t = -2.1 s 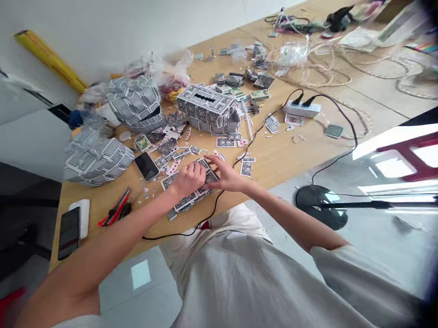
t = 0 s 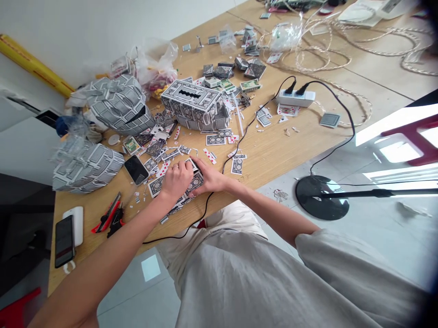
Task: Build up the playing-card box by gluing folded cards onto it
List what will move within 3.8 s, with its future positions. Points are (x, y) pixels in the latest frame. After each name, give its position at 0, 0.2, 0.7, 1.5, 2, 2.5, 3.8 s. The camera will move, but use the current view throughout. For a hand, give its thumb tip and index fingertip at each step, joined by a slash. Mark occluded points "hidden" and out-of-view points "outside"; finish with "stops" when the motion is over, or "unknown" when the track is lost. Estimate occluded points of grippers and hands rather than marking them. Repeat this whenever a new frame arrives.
open playing-card box: (188, 189) (188, 188) (187, 188) (186, 188) (185, 188) (178, 186) (196, 158)
playing-card strip with tabs: (174, 176) (174, 176) (174, 175) (173, 176) (173, 175) (162, 165) (139, 183)
left hand: (185, 166)/(186, 169) (185, 166)/(186, 169) (179, 170)/(180, 165) (176, 173)/(178, 161) (174, 171)/(175, 158) (162, 173)/(159, 154) (144, 202)/(147, 197)
right hand: (190, 199)/(187, 155) (190, 200)/(187, 155) (190, 199)/(187, 156) (189, 199)/(188, 155) (189, 199)/(187, 155) (188, 198)/(188, 155) (200, 169)/(210, 136)

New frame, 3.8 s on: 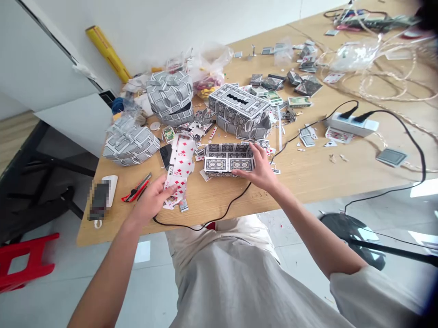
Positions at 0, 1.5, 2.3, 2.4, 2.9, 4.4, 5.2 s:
playing-card strip with tabs: (180, 169) (202, 194) stops
left hand: (183, 186)/(181, 183) (201, 211)/(200, 193) (200, 209)/(200, 194) (201, 210)/(203, 195) (202, 209)/(201, 193) (202, 205)/(203, 194) (222, 218)/(224, 220)
right hand: (232, 171)/(249, 142) (205, 212)/(200, 197) (208, 211)/(206, 198) (208, 211)/(206, 198) (209, 209)/(206, 200) (216, 205)/(207, 206) (234, 210)/(235, 204)

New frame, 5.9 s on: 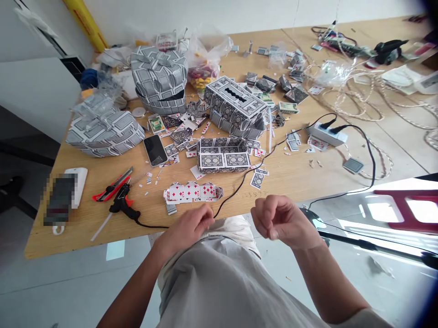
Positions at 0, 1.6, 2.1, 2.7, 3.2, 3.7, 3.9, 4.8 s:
left hand: (213, 219)/(213, 224) (205, 217)/(204, 219) (283, 241)/(290, 244) (187, 208)/(189, 201) (182, 200)/(182, 201) (181, 201)/(183, 200) (184, 210)/(189, 208) (178, 208)/(179, 213)
right hand: (267, 235)/(269, 219) (221, 228)/(210, 233) (284, 240)/(280, 235) (212, 228)/(208, 230) (193, 203)/(184, 196) (189, 204)/(183, 199) (190, 205)/(183, 197) (192, 205)/(182, 195)

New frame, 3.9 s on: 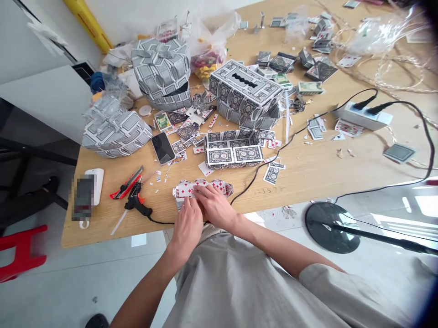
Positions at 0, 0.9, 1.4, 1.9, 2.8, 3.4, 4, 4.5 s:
left hand: (192, 208)/(198, 206) (186, 207)/(187, 211) (205, 245)/(209, 255) (215, 204)/(217, 209) (246, 242)/(239, 252) (223, 222)/(227, 219) (203, 210)/(203, 198) (202, 208)/(204, 194)
right hand: (198, 203)/(192, 195) (200, 203)/(191, 192) (198, 203)/(195, 203) (225, 215)/(219, 219) (261, 247)/(260, 269) (253, 233)/(247, 235) (213, 214)/(205, 203) (208, 210)/(204, 202)

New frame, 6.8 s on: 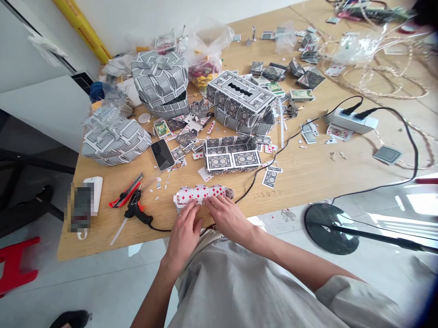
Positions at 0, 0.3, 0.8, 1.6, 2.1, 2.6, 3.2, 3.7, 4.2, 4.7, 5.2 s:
playing-card strip with tabs: (202, 194) (202, 194) (202, 195) (202, 196) (202, 195) (202, 195) (201, 196) (200, 198) (192, 197) (201, 217) (194, 206)
left hand: (199, 217)/(201, 205) (202, 210)/(203, 207) (199, 211)/(201, 214) (159, 279)/(155, 286) (179, 239)/(180, 247) (183, 216)/(179, 211) (179, 196)/(178, 192) (181, 198)/(178, 192) (162, 214)/(175, 208) (165, 216)/(174, 215) (172, 211)/(178, 203)
right hand: (215, 215)/(205, 206) (214, 215)/(205, 204) (213, 215)/(205, 204) (206, 212)/(201, 205) (200, 227)/(192, 206) (198, 225)/(192, 204) (223, 192)/(218, 184) (226, 190)/(218, 188) (227, 198)/(219, 187) (212, 220)/(203, 215) (198, 212)/(197, 212)

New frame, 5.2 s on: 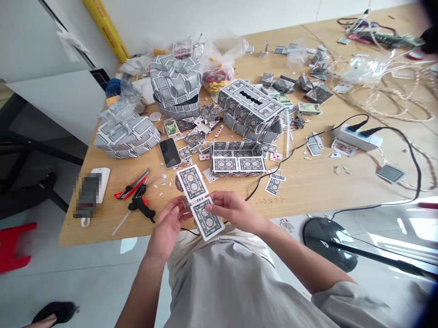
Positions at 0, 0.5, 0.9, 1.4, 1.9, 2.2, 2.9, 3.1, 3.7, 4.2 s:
playing-card strip with tabs: (200, 202) (202, 198) (202, 199) (198, 197) (198, 194) (198, 194) (197, 194) stops
left hand: (178, 206)/(183, 199) (202, 210)/(193, 201) (201, 209)/(193, 201) (197, 207)/(188, 199) (202, 207)/(192, 200) stops
right hand: (204, 208)/(201, 209) (213, 198)/(213, 188) (209, 198)/(212, 189) (216, 194)/(219, 191) (208, 206)/(206, 208) (213, 199)/(210, 204) (210, 202)/(209, 206) (214, 199)/(212, 203) (210, 208)/(210, 205) (218, 199)/(216, 204)

